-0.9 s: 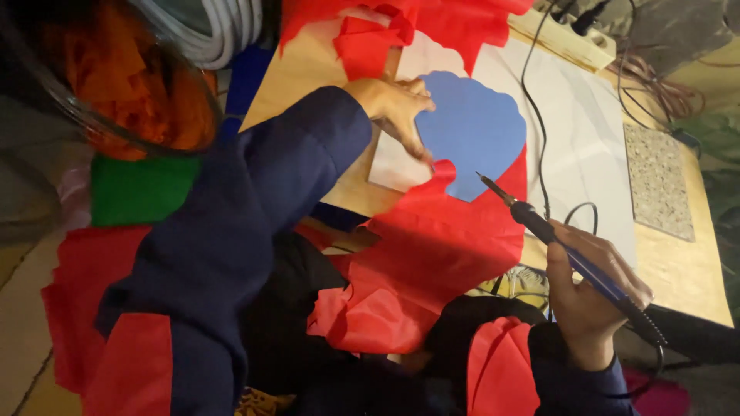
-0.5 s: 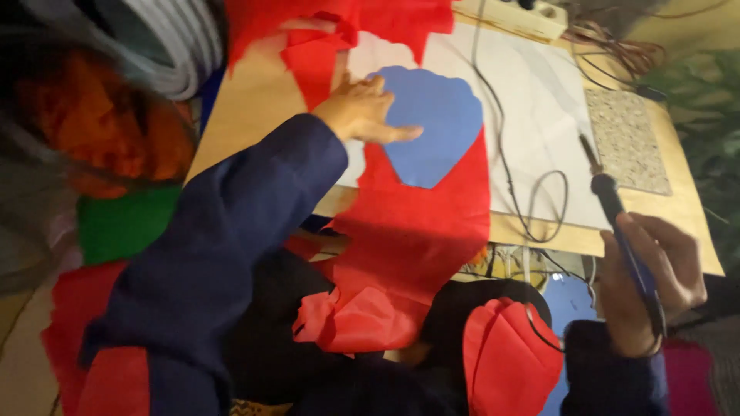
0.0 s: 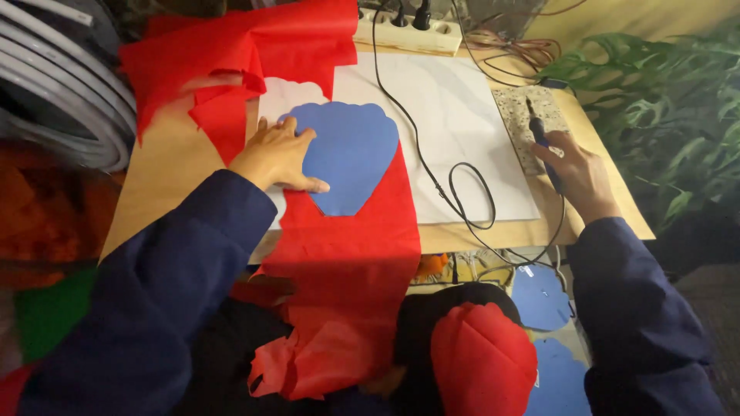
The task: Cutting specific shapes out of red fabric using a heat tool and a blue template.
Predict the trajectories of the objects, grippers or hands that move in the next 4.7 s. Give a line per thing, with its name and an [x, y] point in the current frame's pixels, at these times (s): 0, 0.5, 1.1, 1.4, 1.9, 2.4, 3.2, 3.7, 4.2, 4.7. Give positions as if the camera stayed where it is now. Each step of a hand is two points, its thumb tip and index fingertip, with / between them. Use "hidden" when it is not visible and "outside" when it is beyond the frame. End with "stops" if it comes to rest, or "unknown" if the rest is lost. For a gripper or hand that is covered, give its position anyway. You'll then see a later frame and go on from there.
long red fabric sheet: [347, 263] [347, 263] [336, 274] [336, 273] [337, 275] [335, 283] [370, 273] [371, 271] stops
left hand: [326, 191]/[306, 140] [329, 191]/[319, 137] [341, 191]/[315, 146] [341, 192]/[315, 147] [343, 191]/[317, 148] [357, 201]/[319, 142] [354, 201]/[318, 140] [354, 202]/[341, 136] [349, 204]/[339, 138] [347, 205]/[339, 138]
right hand: [563, 163]/[533, 148] [584, 172]/[567, 147] [338, 261]/[311, 250] [347, 261]/[317, 257] [349, 268]/[326, 264] [347, 273]/[327, 273] [391, 201]/[408, 173] [388, 178]/[393, 152] [398, 175]/[399, 151] [402, 165]/[407, 145]

